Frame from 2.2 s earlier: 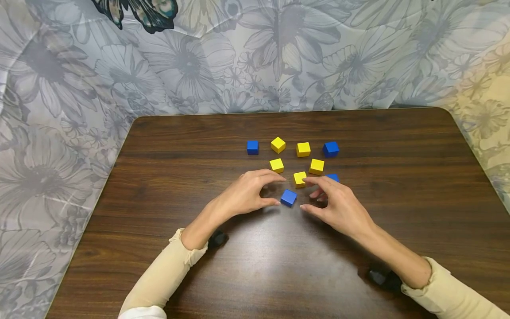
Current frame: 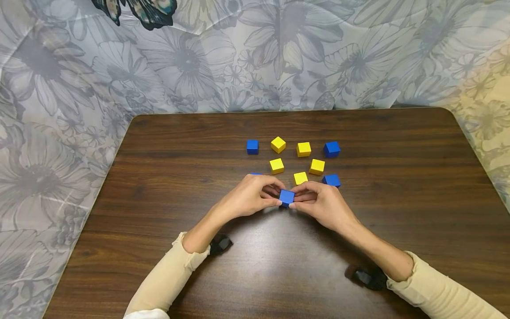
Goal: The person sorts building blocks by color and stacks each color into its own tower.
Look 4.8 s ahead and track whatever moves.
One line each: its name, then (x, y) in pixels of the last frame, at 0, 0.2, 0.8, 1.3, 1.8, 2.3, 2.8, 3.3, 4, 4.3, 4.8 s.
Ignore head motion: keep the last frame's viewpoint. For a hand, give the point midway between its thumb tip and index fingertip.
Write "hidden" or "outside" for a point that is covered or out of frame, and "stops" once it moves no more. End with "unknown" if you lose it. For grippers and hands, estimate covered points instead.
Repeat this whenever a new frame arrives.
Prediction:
blue cube block: (287, 198) (285, 197) (276, 200) (267, 202) (259, 204) (253, 205) (247, 206) stops
left hand: (290, 199) (289, 197) (278, 201) (270, 203) (262, 205) (255, 207) (249, 207) stops
right hand: (298, 201) (297, 201) (287, 202) (278, 204) (270, 206) (263, 209) (258, 208) (255, 210) (255, 209) (258, 203) (263, 188)

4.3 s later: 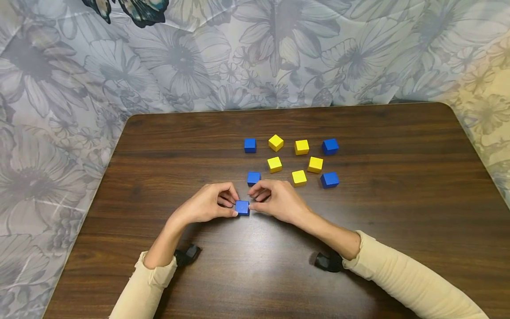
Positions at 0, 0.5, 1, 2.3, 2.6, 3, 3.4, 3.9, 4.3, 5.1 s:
blue cube block: (253, 178) (253, 178) (253, 178) (253, 179) (252, 179) (252, 180) (256, 183) (257, 189) (258, 194) (257, 205)
right hand: (256, 202) (261, 187) (260, 178) (260, 181) (260, 181) (261, 182) (264, 184) (265, 190) (266, 195) (265, 205)

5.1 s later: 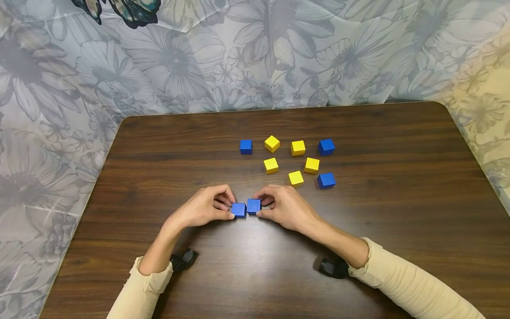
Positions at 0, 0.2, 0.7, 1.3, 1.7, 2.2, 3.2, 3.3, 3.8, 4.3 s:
right hand: (262, 207) (260, 208) (259, 212) (259, 212) (260, 211) (267, 199) (289, 183) (291, 183) (305, 175) (318, 172)

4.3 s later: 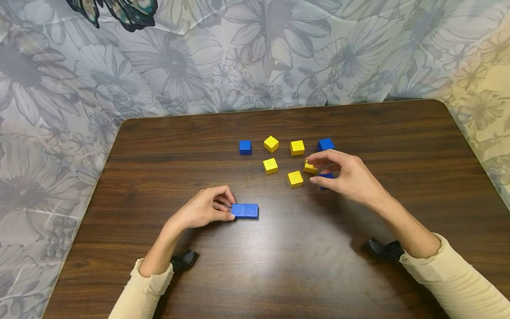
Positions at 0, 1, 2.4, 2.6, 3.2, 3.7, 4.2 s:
blue cube block: (326, 180) (326, 180) (324, 181) (325, 180) (323, 176) (316, 178) (293, 185)
right hand: (317, 172) (332, 175) (332, 181) (332, 180) (331, 177) (324, 178) (302, 186)

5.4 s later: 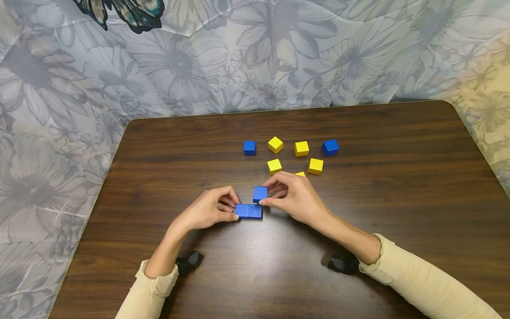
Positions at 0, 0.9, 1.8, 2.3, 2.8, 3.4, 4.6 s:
blue cube block: (261, 194) (246, 201) (241, 206) stops
right hand: (269, 196) (254, 204) (249, 209) (249, 210) (249, 210) (251, 207) (286, 177)

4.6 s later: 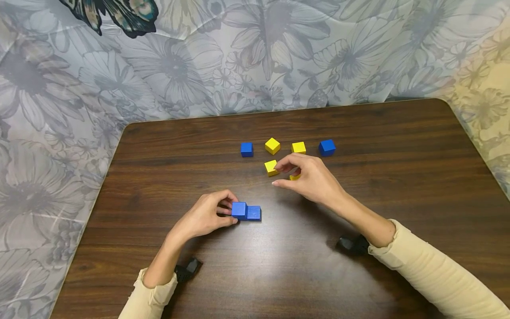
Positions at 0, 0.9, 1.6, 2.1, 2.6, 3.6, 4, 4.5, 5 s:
blue cube block: (328, 147) (328, 147) (328, 147) (328, 147) (327, 148) (327, 146) (323, 147) (318, 150) (311, 158)
right hand: (283, 178) (308, 158) (325, 147) (333, 143) (335, 143) (335, 144) (330, 145) (325, 150) (317, 158)

